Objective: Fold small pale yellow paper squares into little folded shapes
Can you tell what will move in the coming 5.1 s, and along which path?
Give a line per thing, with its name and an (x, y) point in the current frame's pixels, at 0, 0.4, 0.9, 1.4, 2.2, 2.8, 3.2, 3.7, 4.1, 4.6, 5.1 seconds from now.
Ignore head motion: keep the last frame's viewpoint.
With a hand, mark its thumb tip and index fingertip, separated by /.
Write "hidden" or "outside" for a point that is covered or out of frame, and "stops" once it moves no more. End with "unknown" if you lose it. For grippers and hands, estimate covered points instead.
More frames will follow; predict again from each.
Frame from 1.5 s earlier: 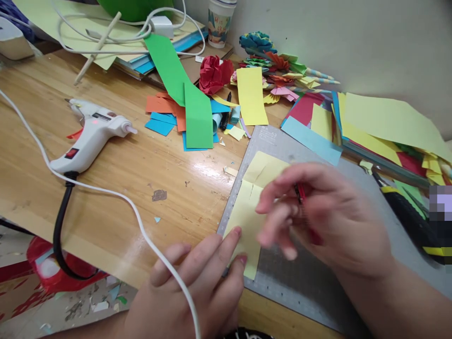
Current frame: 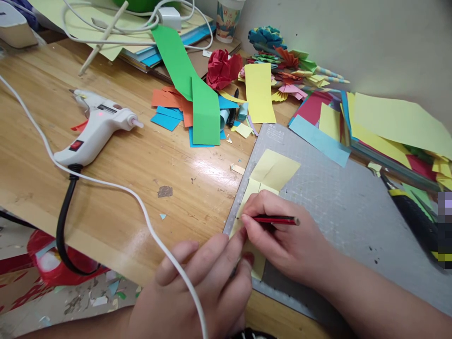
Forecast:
red and black pencil: (272, 219) (275, 215) (270, 216) (371, 181) (439, 209) (387, 207) (396, 200) stops
creased pale yellow paper strip: (257, 200) (257, 200) (259, 198) (260, 208) (350, 227) (360, 196) (349, 198) (335, 201) (330, 200) (346, 207) (346, 203)
left hand: (244, 281)/(248, 265) (243, 282)/(248, 264) (244, 282)/(249, 264) (243, 282)/(251, 260) (322, 225)/(311, 196) (335, 214)/(335, 223) (336, 228)/(329, 234) (337, 224)/(319, 229) (329, 213)/(315, 216) (334, 214)/(317, 220) (350, 238)/(345, 238)
right hand: (245, 220)/(246, 232) (249, 217)/(250, 229) (248, 216)/(250, 229) (339, 164)/(334, 163) (399, 203)/(436, 202) (399, 212)/(379, 191) (356, 248)/(347, 249) (355, 225)/(351, 234) (338, 217)/(341, 224) (341, 223)/(343, 231) (337, 215)/(341, 222)

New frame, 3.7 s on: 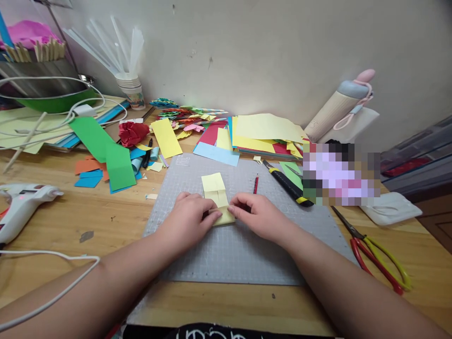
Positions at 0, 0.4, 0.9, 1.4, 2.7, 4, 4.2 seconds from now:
creased pale yellow paper strip: (216, 198) (217, 198) (225, 199) stops
left hand: (219, 212)/(214, 221) (216, 207)/(210, 213) (216, 206)/(210, 215) (222, 219)/(226, 220) (220, 222)/(229, 226) (220, 223)/(227, 226) (220, 226)/(227, 228)
right hand: (231, 208)/(232, 215) (227, 207)/(231, 211) (226, 210)/(231, 215) (227, 206)/(231, 209) (232, 202)/(232, 205) (233, 202)/(235, 202) (234, 201)/(235, 201)

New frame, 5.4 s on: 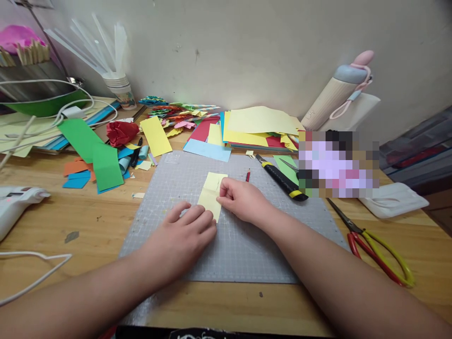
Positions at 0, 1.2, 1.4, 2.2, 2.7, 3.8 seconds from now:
creased pale yellow paper strip: (211, 196) (214, 188) (213, 186) (196, 189) (202, 194) (206, 190)
left hand: (206, 232)/(211, 230) (208, 212)/(206, 214) (208, 209)/(205, 210) (202, 206)/(203, 213) (202, 207)/(206, 212) (194, 204)/(189, 212)
right hand: (223, 199)/(224, 200) (213, 221)/(216, 213) (217, 210)/(217, 213) (211, 207)/(207, 209) (220, 206)/(216, 214) (212, 207)/(214, 213)

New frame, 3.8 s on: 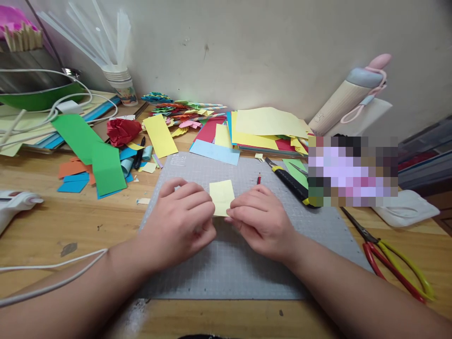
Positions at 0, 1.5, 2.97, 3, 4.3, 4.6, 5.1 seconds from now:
creased pale yellow paper strip: (222, 198) (236, 234) (244, 238) (244, 238) (248, 247) (251, 267) (230, 268)
left hand: (209, 213)/(205, 223) (208, 215)/(213, 212) (214, 219)/(221, 206) (214, 219)/(221, 206) (220, 237)/(227, 227) (228, 233)/(223, 240) (227, 236)/(219, 246)
right hand: (229, 217)/(231, 223) (235, 216)/(240, 226) (239, 218)/(254, 231) (240, 220)/(255, 232) (237, 227)/(229, 206) (235, 222)/(230, 227) (224, 243)/(234, 253)

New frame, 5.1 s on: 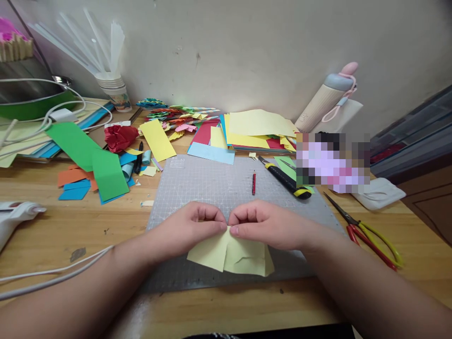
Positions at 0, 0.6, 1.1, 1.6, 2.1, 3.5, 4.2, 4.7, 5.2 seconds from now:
creased pale yellow paper strip: (237, 252) (234, 253) (239, 221) (241, 222) (253, 235) (253, 243) (253, 243) (249, 250) (310, 246)
small pale yellow paper square: hidden hidden hidden hidden (216, 206) (221, 216) (214, 205) (208, 197) (210, 201)
left hand: (232, 226)/(225, 236) (231, 223)/(225, 235) (221, 197)/(208, 210) (220, 196)/(208, 208) (218, 193)/(206, 205) (221, 202)/(211, 216) (212, 194)/(206, 207) (207, 185)/(200, 198) (210, 189)/(203, 201)
right hand: (229, 232)/(238, 241) (229, 230)/(238, 236) (240, 206)/(247, 212) (239, 208)/(248, 214) (241, 217)/(245, 221) (235, 217)/(237, 224) (247, 208)/(250, 212) (249, 248)/(236, 229) (295, 223)/(297, 230)

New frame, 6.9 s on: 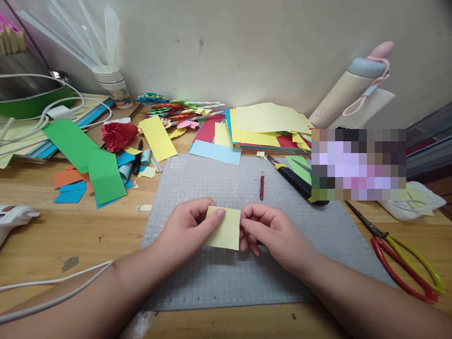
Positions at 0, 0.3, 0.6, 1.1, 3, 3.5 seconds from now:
small pale yellow paper square: (224, 228) (224, 229) (227, 232) (222, 226) (212, 207) (213, 209)
left hand: (226, 210)/(213, 230) (226, 212)/(214, 232) (227, 216)/(209, 234) (224, 211)/(206, 229) (209, 192)/(203, 212) (212, 194)/(201, 216)
right hand: (237, 221)/(240, 229) (238, 225)/(241, 230) (242, 227)/(247, 232) (239, 231)/(239, 237) unknown

